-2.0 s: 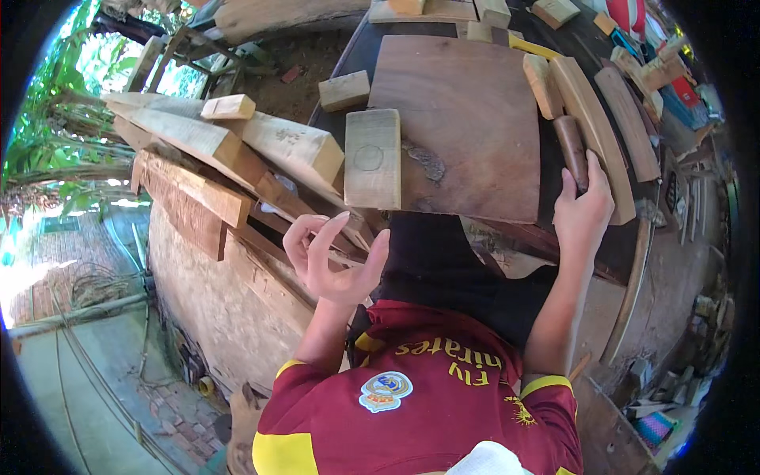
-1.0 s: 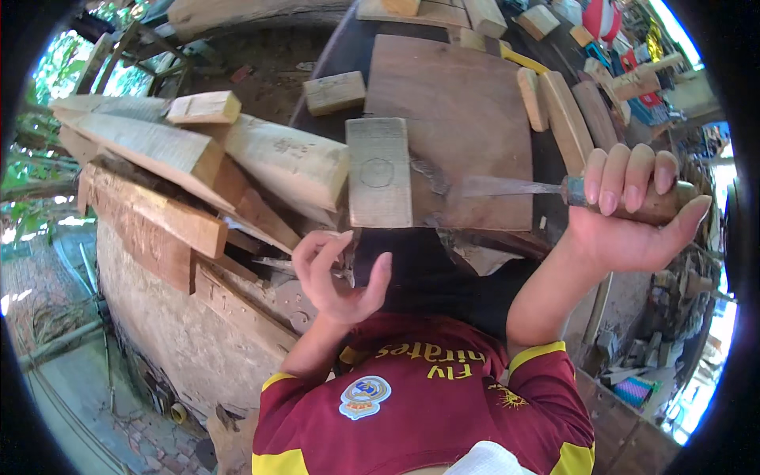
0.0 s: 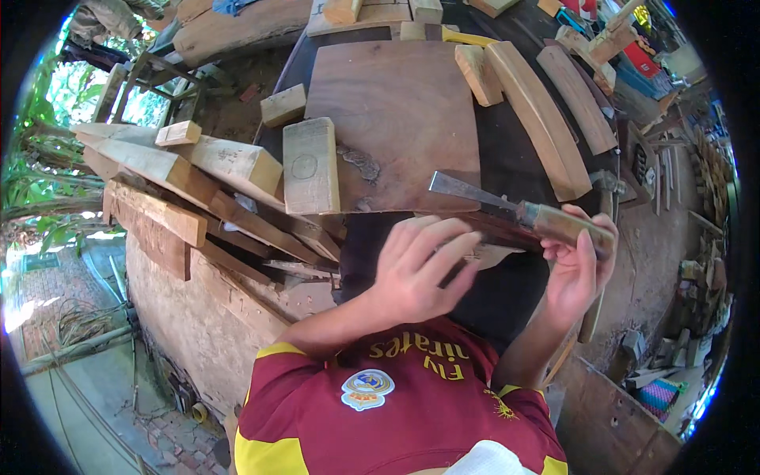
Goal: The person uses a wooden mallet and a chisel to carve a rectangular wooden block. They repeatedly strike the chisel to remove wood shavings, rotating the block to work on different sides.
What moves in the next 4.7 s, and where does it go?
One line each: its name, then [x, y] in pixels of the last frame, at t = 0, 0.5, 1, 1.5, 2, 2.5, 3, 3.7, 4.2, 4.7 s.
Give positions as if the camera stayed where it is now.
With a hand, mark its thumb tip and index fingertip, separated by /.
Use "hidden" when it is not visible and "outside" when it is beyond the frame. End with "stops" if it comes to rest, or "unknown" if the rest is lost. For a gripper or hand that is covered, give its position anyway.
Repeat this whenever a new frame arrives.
wood-handled chisel: [528, 215] [456, 228] [405, 148] [404, 130] [406, 137] [411, 151] [399, 127] [396, 119] [395, 125] [397, 126]
left hand: [468, 262]/[475, 232] [506, 249]/[511, 228] [447, 145]/[452, 110] [447, 115]/[450, 85] [452, 130]/[456, 103] [456, 157]/[456, 125] [440, 118]/[440, 86] [434, 108]/[439, 74] [439, 114]/[439, 87] [441, 119]/[440, 90]
right hand: [586, 235]/[597, 212] [530, 279]/[547, 274] [587, 260]/[615, 225] [597, 252]/[629, 217] [485, 231]/[502, 190] [465, 214]/[478, 200] [448, 216]/[487, 173] stops

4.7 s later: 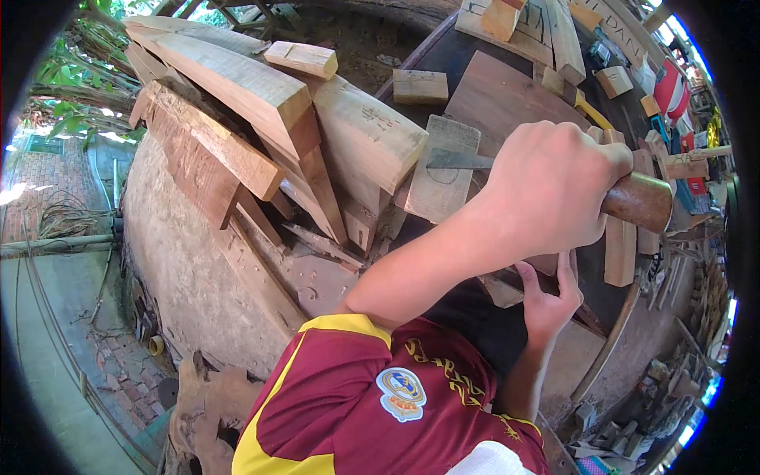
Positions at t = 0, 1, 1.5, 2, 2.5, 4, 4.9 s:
wood-handled chisel: [551, 180] [551, 188] [550, 184] [535, 146] [545, 163] [552, 177] [553, 175]
long brown wooden club (mallet): [621, 226] [621, 226] [621, 226] [621, 226] [621, 226] [646, 335] [636, 332]
long-handled metal claw hammer: [613, 332] [613, 332] [613, 332] [619, 314] [630, 315] hidden hidden
left hand: [588, 197]/[602, 176] [584, 201]/[596, 182] [575, 192]/[585, 168] [555, 159]/[562, 137] [564, 168]/[561, 154] [605, 196]/[601, 170] [602, 193]/[599, 169]
right hand: [521, 262]/[566, 236] [520, 262]/[564, 237] [542, 283]/[587, 255] [603, 323]/[614, 326] [626, 306]/[637, 307] [612, 387]/[634, 294] [584, 368]/[630, 297]

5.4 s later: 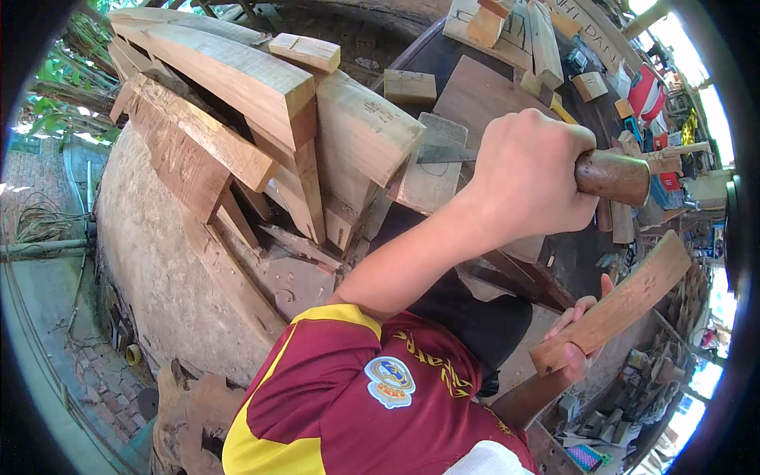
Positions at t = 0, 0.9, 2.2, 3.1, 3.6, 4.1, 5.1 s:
wood-handled chisel: [534, 166] [542, 174] [515, 207] [532, 205] [527, 220] [531, 204] [532, 188]
long brown wooden club (mallet): [617, 305] [615, 236] [640, 182] [640, 182] [640, 182] [633, 170] [614, 273]
long pale wooden beam: [544, 44] [544, 44] [546, 41] [603, 91] [559, 51] [556, 58] [556, 58]
left hand: [578, 183]/[570, 167] [570, 188]/[558, 174] [562, 218]/[544, 205] [546, 230]/[551, 208] [546, 251]/[551, 225] [560, 227]/[557, 209] [566, 210]/[564, 192]
right hand: [572, 347]/[605, 279] [579, 265]/[596, 249] [534, 51]/[552, 64] [580, 131]/[588, 129] [556, 63]/[573, 67] [620, 190]/[639, 193] [560, 323]/[582, 276]

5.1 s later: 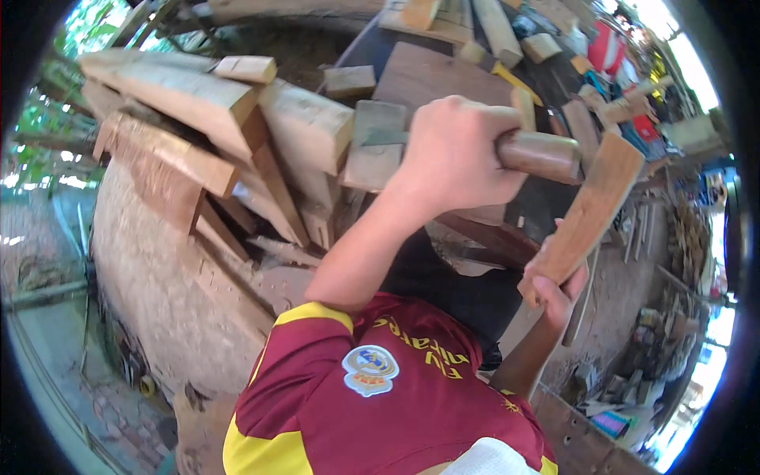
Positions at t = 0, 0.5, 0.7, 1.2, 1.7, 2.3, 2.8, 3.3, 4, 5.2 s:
wood-handled chisel: [473, 146] [474, 136] [474, 136] [474, 127] [470, 127] [472, 128] [472, 126] [468, 119] [461, 118] [467, 126]
long brown wooden club (mallet): [585, 217] [600, 238] [605, 241] [603, 239] [595, 235] [576, 224] [576, 225] [605, 211] [605, 106] [636, 220]
left hand: [514, 160]/[507, 144] [516, 149]/[506, 136] [516, 146]/[503, 133] [517, 132]/[512, 114] [513, 133]/[506, 114] [516, 133]/[508, 121] [517, 131]/[508, 114] [511, 123]/[505, 109] [509, 121]/[499, 107] [506, 133]/[495, 119]
right hand: [542, 282]/[560, 231] [548, 296]/[577, 246] [552, 297]/[583, 247] [551, 296]/[584, 247] [544, 293]/[574, 247] [531, 288]/[558, 240] [530, 290]/[558, 241] [556, 274]/[602, 238] [611, 201]/[660, 181] [596, 216]/[636, 215]

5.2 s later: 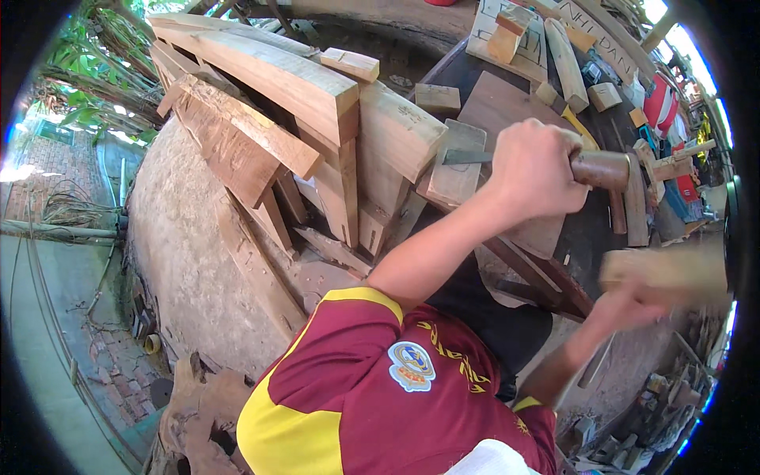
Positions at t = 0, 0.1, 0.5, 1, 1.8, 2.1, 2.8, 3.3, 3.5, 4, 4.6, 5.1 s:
wood-handled chisel: [538, 163] [537, 163] [533, 169] [532, 175] [468, 226] [433, 196] [436, 203] [380, 208] [368, 204] [507, 285] [560, 196] [561, 171]
rectangular wooden block with a drawn circle: [456, 162] [456, 162] [456, 162] [456, 162] [456, 162] [463, 145] [475, 183] [484, 183] [478, 180] [471, 179] stops
long brown wooden club (mallet): [665, 273] [619, 208] [624, 217] [617, 229] [607, 265] [588, 218] [565, 189] stops
left hand: [570, 175]/[563, 161] [569, 176]/[560, 163] [565, 192]/[559, 181] [558, 189]/[555, 179] [492, 227]/[501, 209] [459, 189]/[456, 158] [460, 193]/[446, 180] [402, 192]/[401, 185] [391, 191]/[386, 184] [541, 292]/[533, 281] [585, 207]/[585, 187] [594, 174]/[584, 164]
right hand: [631, 266]/[666, 270] [595, 265]/[635, 248] [578, 271]/[628, 260] [573, 281]/[616, 268] [555, 301]/[599, 286] [562, 272]/[603, 235] [530, 242]/[559, 179] [481, 223]/[526, 168] [478, 219]/[517, 162] [480, 212]/[508, 153] [490, 207]/[505, 150] [473, 223]/[494, 168]

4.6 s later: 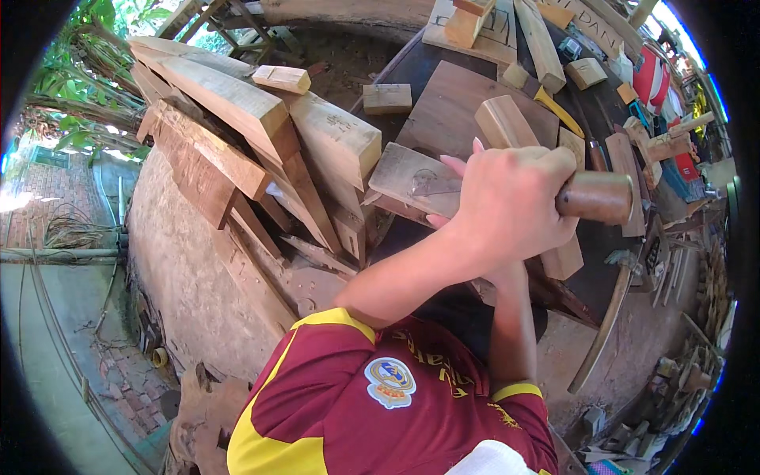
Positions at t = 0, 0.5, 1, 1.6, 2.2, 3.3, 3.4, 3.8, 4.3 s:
wood-handled chisel: [525, 192] [523, 164] [521, 153] [520, 155] [519, 154] [514, 157] [523, 154] [517, 157] [523, 162]
long brown wooden club (mallet): [534, 178] [534, 178] [534, 178] [534, 178] [545, 207] [674, 145] [711, 235] [694, 170] [678, 225]
left hand: [558, 203]/[554, 180] [566, 163]/[551, 153] [560, 158]/[545, 138] [560, 163]/[542, 146] [557, 151]/[541, 138] [555, 157]/[541, 148] [558, 154]/[545, 144] [555, 157]/[540, 147] [560, 167]/[548, 155]
right hand: [442, 213]/[460, 144] [431, 229]/[451, 166] [433, 229]/[452, 174] [434, 226]/[449, 183] [532, 212]/[572, 171] [652, 229]/[701, 210] [689, 241]/[725, 234] [649, 234]/[705, 216] [631, 256]/[677, 239]

